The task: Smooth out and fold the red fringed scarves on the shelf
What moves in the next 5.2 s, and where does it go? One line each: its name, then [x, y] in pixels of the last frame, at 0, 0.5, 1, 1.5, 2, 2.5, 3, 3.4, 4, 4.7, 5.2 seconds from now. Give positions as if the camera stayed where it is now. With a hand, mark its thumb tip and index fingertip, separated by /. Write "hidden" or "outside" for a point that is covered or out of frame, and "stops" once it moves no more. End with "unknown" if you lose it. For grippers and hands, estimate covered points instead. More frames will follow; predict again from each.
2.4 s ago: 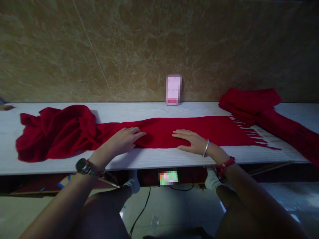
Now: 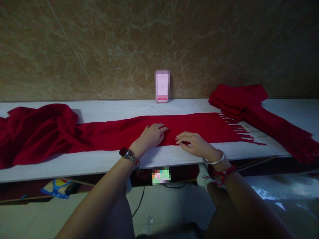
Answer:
long red fringed scarf: [117, 133] [117, 133] [116, 134] [112, 133] [107, 132] [106, 132] [107, 132] [107, 131] [107, 131] [107, 130] [110, 135]
left hand: [161, 133]/[165, 129] [165, 134]/[167, 125] [156, 138]/[154, 127] [143, 137]/[141, 127] [135, 140]/[133, 130] [122, 142]/[125, 133] [123, 141]/[125, 133] [123, 141]/[125, 133] [123, 142]/[125, 133] [122, 139]/[123, 132] [109, 119]/[111, 111]
right hand: [180, 143]/[175, 146] [180, 144]/[175, 147] [176, 131]/[171, 132] [159, 135]/[157, 126] [148, 117]/[145, 115] [130, 123]/[127, 124] [132, 123]/[129, 125] [130, 119]/[129, 120] [130, 118]/[128, 119] [127, 124]/[125, 122] [127, 127]/[125, 123]

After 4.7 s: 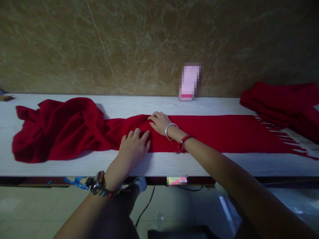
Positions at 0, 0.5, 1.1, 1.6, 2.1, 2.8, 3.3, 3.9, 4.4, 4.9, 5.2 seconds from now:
left hand: [147, 140]/[147, 132] [133, 117]/[133, 108] [131, 121]/[132, 121] [125, 115]/[124, 114] [108, 117]/[113, 118] [138, 126]/[138, 119] [139, 121]/[139, 115] [140, 121]/[136, 114] [143, 123]/[143, 116] stops
right hand: [150, 123]/[147, 120] [150, 126]/[147, 121] [149, 125]/[146, 121] [149, 125]/[146, 121] [149, 125]/[146, 121] [149, 125]/[146, 120] [150, 125]/[146, 120] [152, 122]/[150, 116] [155, 123]/[153, 116] [152, 132]/[153, 122] [186, 134]/[185, 123]

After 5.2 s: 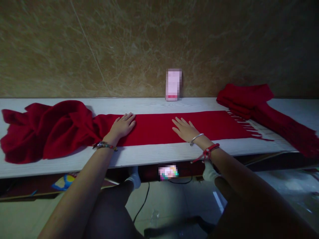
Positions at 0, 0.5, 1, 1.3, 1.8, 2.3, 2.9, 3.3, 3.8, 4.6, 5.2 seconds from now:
left hand: [134, 121]/[134, 115] [132, 121]/[133, 116] [132, 122]/[133, 116] [146, 124]/[146, 118] unknown
right hand: [173, 128]/[172, 120] [140, 137]/[141, 127] [200, 133]/[196, 125] [176, 129]/[173, 121] [206, 123]/[203, 116] [178, 126]/[176, 119] [159, 127]/[157, 120] [160, 127]/[158, 120] [148, 144]/[144, 141] [121, 142]/[124, 141] [138, 137]/[132, 138]

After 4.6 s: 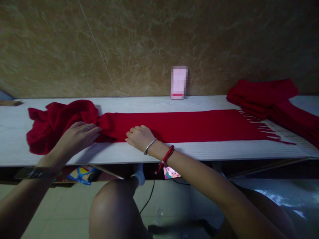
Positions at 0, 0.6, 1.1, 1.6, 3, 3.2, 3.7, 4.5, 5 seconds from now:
left hand: [99, 133]/[101, 130] [96, 132]/[101, 132] [95, 135]/[102, 137] [115, 141]/[122, 133] unknown
right hand: [125, 139]/[128, 138] [141, 135]/[136, 135] [148, 138]/[136, 139] [144, 143]/[135, 138] [144, 141]/[139, 139] [144, 141]/[139, 139] [144, 141]/[139, 139] [144, 142]/[138, 139] [146, 129]/[143, 122]

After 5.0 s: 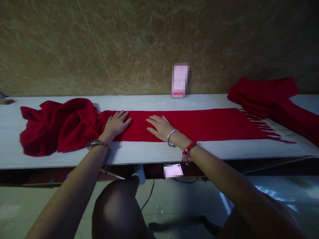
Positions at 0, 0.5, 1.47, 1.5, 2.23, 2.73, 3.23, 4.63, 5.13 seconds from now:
left hand: [130, 119]/[128, 113] [130, 119]/[129, 113] [129, 121]/[131, 115] [129, 121]/[131, 115] [156, 117]/[158, 111] [157, 117]/[158, 112] [156, 118]/[156, 111] [154, 116]/[150, 111] [153, 117]/[156, 112]
right hand: [146, 129]/[144, 121] [174, 119]/[172, 112] [157, 134]/[154, 125] [160, 134]/[157, 124] [175, 137]/[171, 127] [190, 120]/[189, 111] [227, 113]/[225, 109] [168, 139]/[163, 134] [175, 135]/[165, 134]

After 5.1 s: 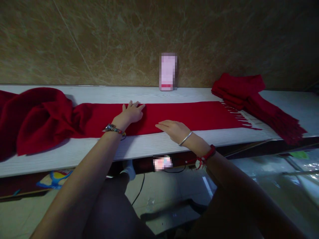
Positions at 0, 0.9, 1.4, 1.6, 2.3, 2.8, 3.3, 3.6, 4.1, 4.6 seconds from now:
long red fringed scarf: [111, 119] [112, 120] [114, 119] [114, 119] [128, 115] [161, 118] [168, 114] [165, 115] [167, 118] [155, 122]
left hand: [141, 111]/[144, 105] [152, 105]/[153, 105] [156, 104]/[157, 102] [158, 105]/[159, 102] [175, 83]/[176, 82] [220, 86]/[221, 85] [216, 94]/[217, 93] [217, 99]/[218, 97] [218, 130]/[219, 125] [207, 123]/[208, 123]
right hand: [165, 128]/[154, 128] [163, 128]/[163, 132] [171, 130]/[170, 135] [170, 130]/[169, 135] [202, 108]/[193, 111] [257, 111]/[248, 111] [255, 118]/[245, 117] [251, 123]/[242, 122] [244, 123]/[233, 121] [237, 125]/[227, 122]

